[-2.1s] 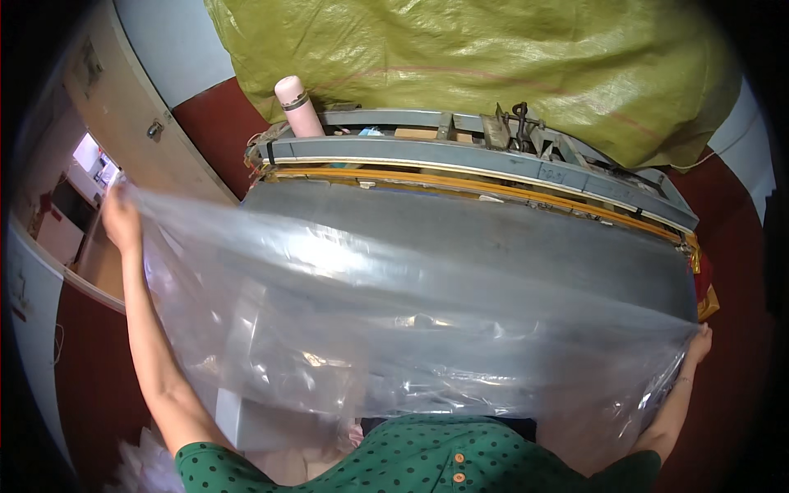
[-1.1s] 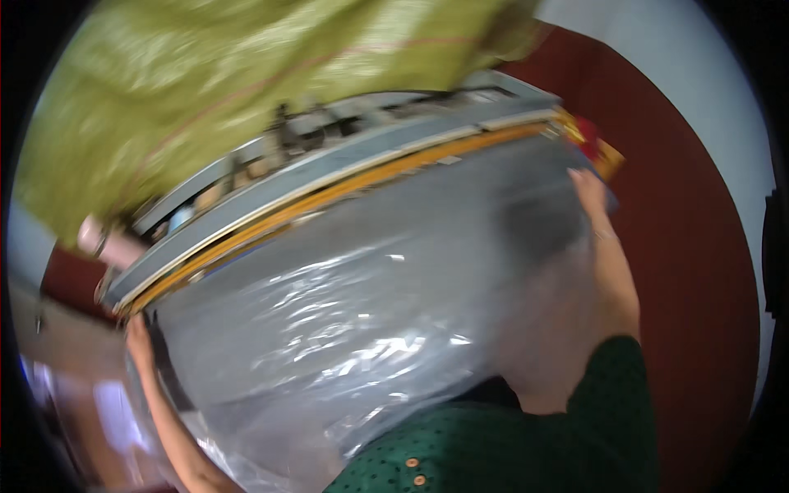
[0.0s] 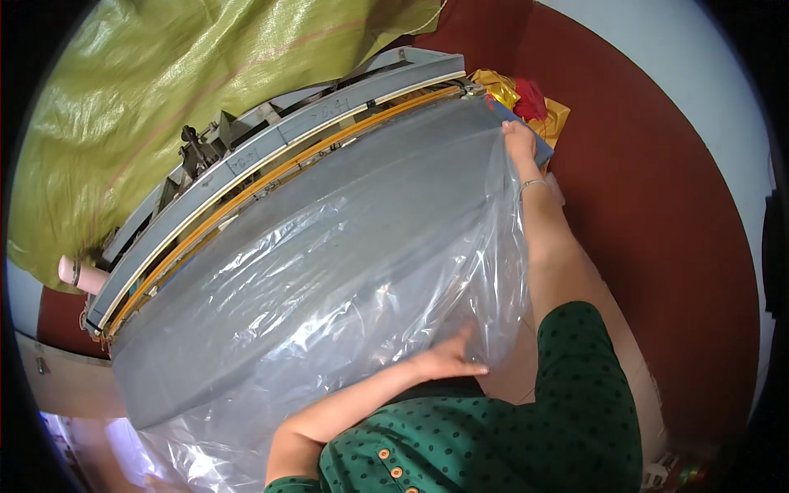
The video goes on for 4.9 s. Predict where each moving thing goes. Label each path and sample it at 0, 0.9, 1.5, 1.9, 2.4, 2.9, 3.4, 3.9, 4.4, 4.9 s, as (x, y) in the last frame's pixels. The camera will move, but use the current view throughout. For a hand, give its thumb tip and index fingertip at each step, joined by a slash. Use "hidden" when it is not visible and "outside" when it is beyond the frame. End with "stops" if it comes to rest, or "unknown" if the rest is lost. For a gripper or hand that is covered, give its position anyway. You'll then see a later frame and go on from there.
clear plastic sheet: (345, 314) (320, 339) (288, 361) (237, 343) (285, 336) (292, 337) (303, 326) (295, 287) stops
left hand: (479, 364)/(485, 336) (186, 403)/(193, 377) (168, 457)/(164, 445) (74, 374)/(62, 363) (157, 342)/(144, 332) (161, 330)/(159, 329) (158, 321)/(155, 319) (124, 330)/(128, 332) (121, 322)/(124, 325) (122, 323)/(125, 325)
right hand: (502, 120)/(506, 129) (507, 123)/(510, 128) (511, 119)/(517, 124) (514, 120)/(518, 125) (530, 127)/(536, 127) (534, 128)/(536, 128) (559, 117)/(556, 119) (448, 93)/(449, 101) (442, 91)/(451, 94) (449, 97)/(456, 93)

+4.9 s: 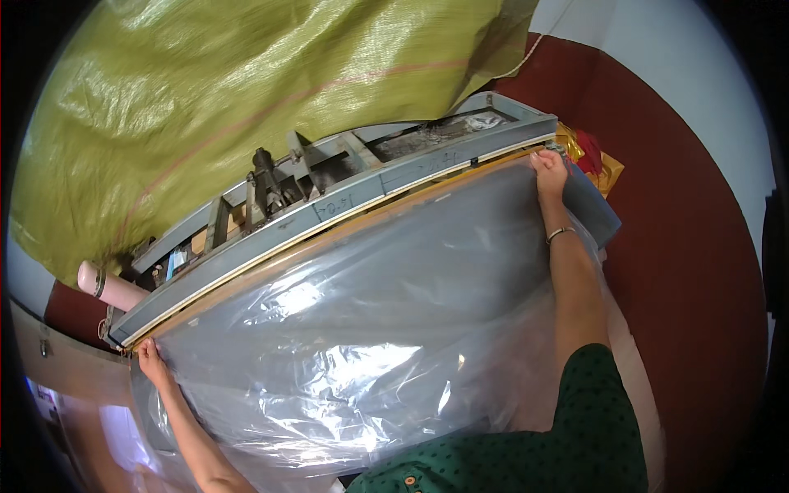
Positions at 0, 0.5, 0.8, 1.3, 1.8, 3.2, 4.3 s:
clear plastic sheet: (370, 339) (376, 333) (372, 332) (374, 328) (384, 333) (321, 421) (405, 357)
left hand: (147, 340)/(150, 342) (145, 337)/(148, 339) (145, 340)/(147, 341) (140, 344)/(141, 347) (134, 345)/(136, 346) (169, 414)/(154, 409) (493, 407)/(492, 395)
right hand: (530, 154)/(537, 151) (524, 150)/(535, 147) (521, 149)/(533, 146) (526, 148)/(535, 148) (539, 146)/(538, 151) (228, 358)/(233, 345) (593, 195)/(596, 195)

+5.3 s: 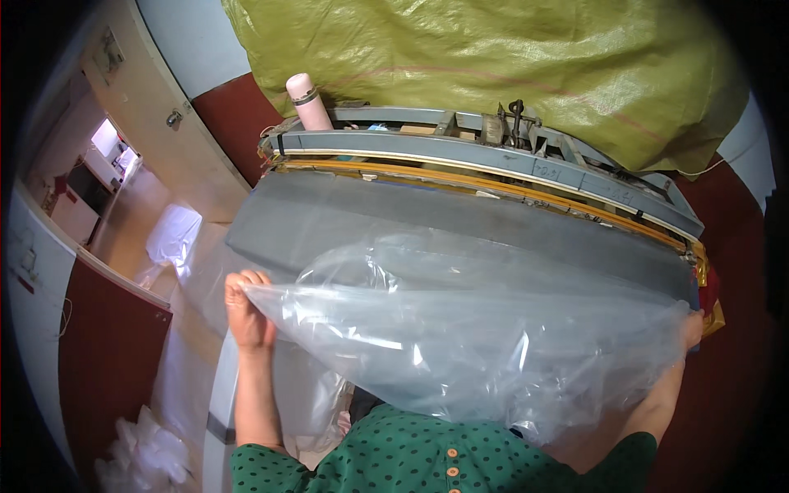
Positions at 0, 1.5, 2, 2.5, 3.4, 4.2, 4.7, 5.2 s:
clear plastic sheet: (456, 339) (447, 307) (447, 329) (453, 324) (495, 282) (485, 285) (462, 296) (445, 309)
left hand: (251, 288)/(257, 287) (312, 252)/(313, 224) (314, 230)/(310, 223) (330, 221)/(323, 218) (290, 169)/(290, 176) (280, 166)/(278, 168) (303, 206)/(296, 210) (298, 210)/(292, 213)
right hand: (695, 311)/(696, 314) (689, 302)/(687, 309) (696, 313)/(693, 308) (707, 335)/(705, 332) (675, 242)/(674, 247) (676, 247)/(680, 247) (702, 290)/(708, 289) (424, 214)/(435, 195)

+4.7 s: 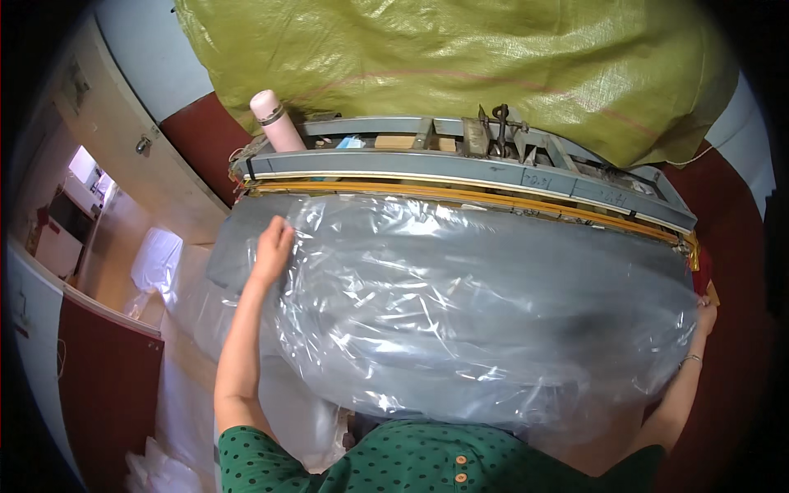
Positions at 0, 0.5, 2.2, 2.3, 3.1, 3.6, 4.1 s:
clear plastic sheet: (462, 314) (446, 332) (489, 342) (484, 341) (471, 332) (474, 335) (509, 334)
left hand: (290, 228)/(283, 233) (284, 238)/(278, 242) (376, 318)/(384, 313) (300, 292)/(306, 299) (365, 247)/(358, 229) (341, 226)/(333, 206) (247, 180)/(249, 181)
right hand: (704, 287)/(710, 285) (419, 239)/(430, 215) (690, 303)/(692, 309) (690, 302)/(692, 309) (696, 304)/(694, 310) (716, 313)/(712, 316) (696, 301)/(696, 302)

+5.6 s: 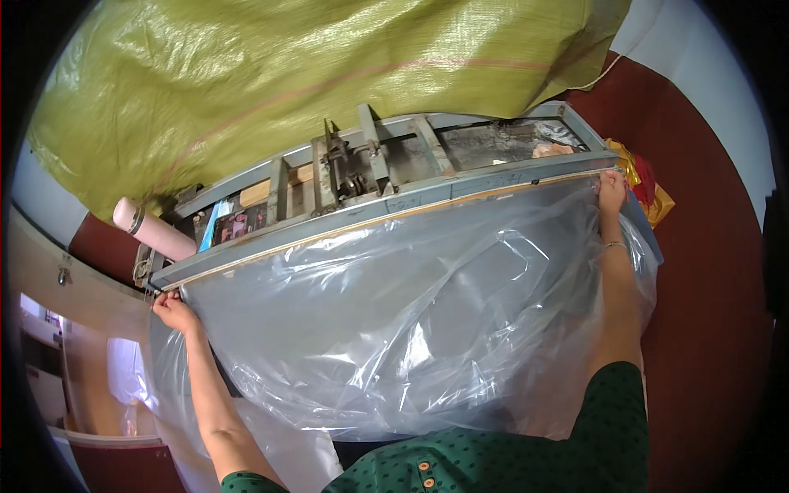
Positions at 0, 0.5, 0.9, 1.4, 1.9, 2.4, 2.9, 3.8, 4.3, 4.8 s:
clear plastic sheet: (407, 320) (418, 338) (419, 392) (401, 419) (422, 383) (401, 329) (469, 371) (464, 373) (430, 374) (402, 371)
left hand: (168, 295)/(166, 292) (223, 309)/(223, 313) (282, 346)/(272, 348) (264, 371)/(244, 371) (295, 340)/(266, 326) (243, 369)/(235, 355) (401, 396)/(413, 367) (484, 444)/(491, 426) (392, 453)/(395, 394) (198, 410)/(203, 403)
right hand: (602, 171)/(604, 171) (661, 223)/(662, 223) (514, 201)/(509, 177) (281, 346)/(283, 343) (340, 276)/(337, 277) (626, 210)/(625, 210) (639, 226)/(639, 229) (640, 221)/(640, 226) (641, 219)/(639, 226) (646, 221)/(647, 221)

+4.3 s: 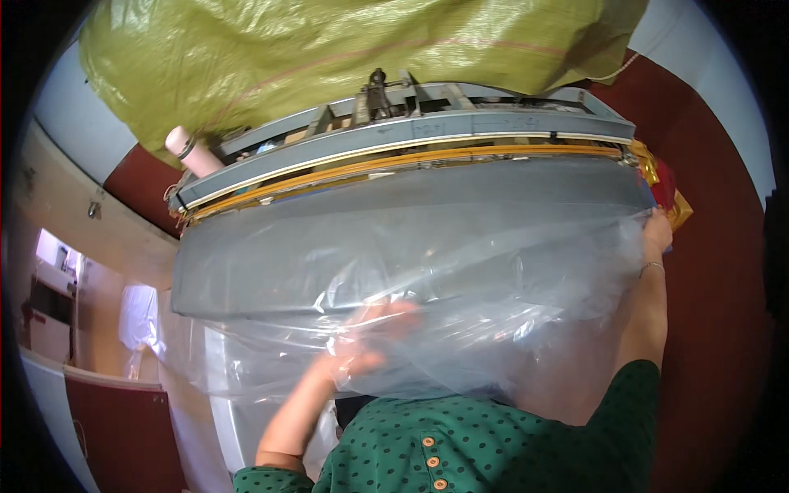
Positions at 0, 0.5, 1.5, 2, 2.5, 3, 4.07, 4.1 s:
clear plastic sheet: (438, 314) (411, 298) (394, 302) (399, 306) (406, 305) (428, 269) (396, 279) (396, 278)
left hand: (386, 362)/(400, 308) (208, 304)/(215, 299) (239, 270)/(237, 247) (271, 256)/(265, 251) (277, 239)/(270, 236) (222, 220)/(224, 226) (223, 216)/(221, 216) (222, 217)/(219, 216)
right hand: (656, 208)/(654, 216) (661, 212)/(664, 214) (662, 213)/(663, 216) (662, 209)/(664, 213) (683, 219)/(679, 215) (620, 162)/(619, 168) (539, 118)/(542, 115) (501, 116)/(505, 112)

